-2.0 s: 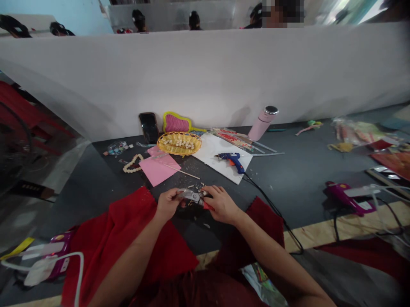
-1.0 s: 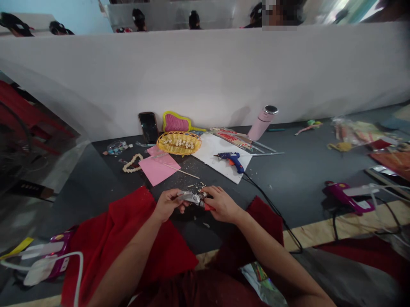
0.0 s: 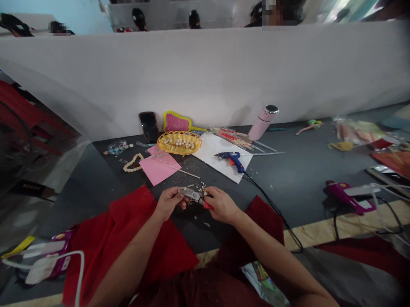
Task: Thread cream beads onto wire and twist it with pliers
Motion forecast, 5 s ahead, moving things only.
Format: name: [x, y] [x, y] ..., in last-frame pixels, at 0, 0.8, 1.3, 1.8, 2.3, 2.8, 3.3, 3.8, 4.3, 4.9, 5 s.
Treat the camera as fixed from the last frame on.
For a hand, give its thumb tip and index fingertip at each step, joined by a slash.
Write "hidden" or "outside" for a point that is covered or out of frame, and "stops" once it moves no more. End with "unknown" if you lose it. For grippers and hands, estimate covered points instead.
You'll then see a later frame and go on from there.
red-handled pliers: [201, 200] [201, 200] [202, 199] [201, 199] [202, 200] [201, 199] [203, 199] [201, 200] [218, 183] [208, 177] [208, 177]
short pale wire piece: [181, 190] [180, 193] [182, 188] [181, 192] [182, 190] [181, 189] [181, 191] [180, 192] [183, 190] [191, 196] [192, 196]
right hand: [210, 206]/[204, 203] [209, 206]/[203, 203] [211, 205]/[205, 203] [210, 206]/[203, 202] [211, 206]/[205, 204] [211, 204]/[204, 201] [210, 205]/[205, 202] [209, 205]/[204, 202] [215, 189]/[217, 183] [194, 199]/[194, 200] [194, 200]/[195, 203]

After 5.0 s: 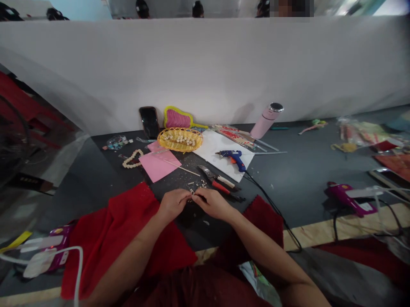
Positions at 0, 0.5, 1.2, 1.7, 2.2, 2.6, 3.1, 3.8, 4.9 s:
short pale wire piece: [192, 194] [195, 198] [179, 187] [173, 181] [172, 181] [173, 181] [173, 181] [182, 185] [188, 190]
left hand: [187, 196]/[192, 197] [190, 198]/[197, 200] [183, 187]/[184, 187] [176, 181]/[176, 181] [176, 181]/[177, 181] [177, 182]/[177, 182] [177, 182]/[178, 182] [183, 186]/[184, 187] [190, 191]/[190, 194]
right hand: [193, 198]/[194, 201] [200, 200]/[199, 211] [207, 191]/[200, 189] [211, 182]/[210, 185] [212, 189]/[201, 185] [209, 188]/[202, 186] [207, 189]/[202, 187] [193, 187]/[192, 189] [195, 190]/[191, 191]

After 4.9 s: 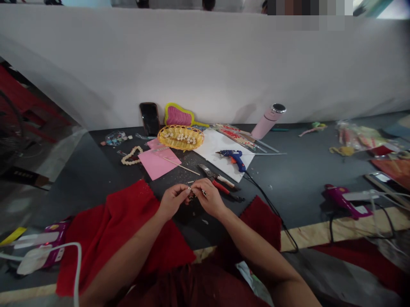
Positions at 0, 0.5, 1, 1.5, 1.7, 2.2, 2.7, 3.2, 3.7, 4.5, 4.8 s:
short pale wire piece: [189, 188] [190, 190] [190, 191] [190, 190] [190, 191] [190, 192] [190, 191] [190, 191] [190, 192] [177, 180] [180, 180]
left hand: [190, 190]/[191, 193] [190, 192]/[191, 196] [190, 193]/[191, 198] [191, 193]/[191, 197] [192, 195]/[192, 198] [192, 196]/[193, 195] [191, 191]/[190, 195] [191, 193]/[191, 196] [191, 193]/[191, 196] [179, 181]/[180, 183] [181, 182]/[182, 184]

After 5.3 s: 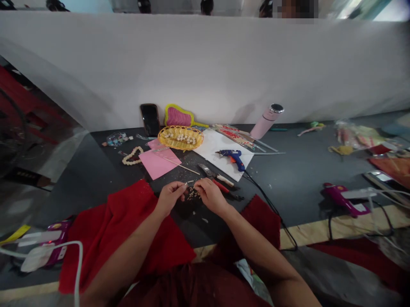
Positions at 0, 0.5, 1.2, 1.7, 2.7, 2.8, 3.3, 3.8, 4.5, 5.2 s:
short pale wire piece: [185, 184] [190, 189] stops
left hand: [187, 187]/[187, 189] [191, 192]/[191, 196] [191, 193]/[191, 198] [191, 194]/[191, 196] stops

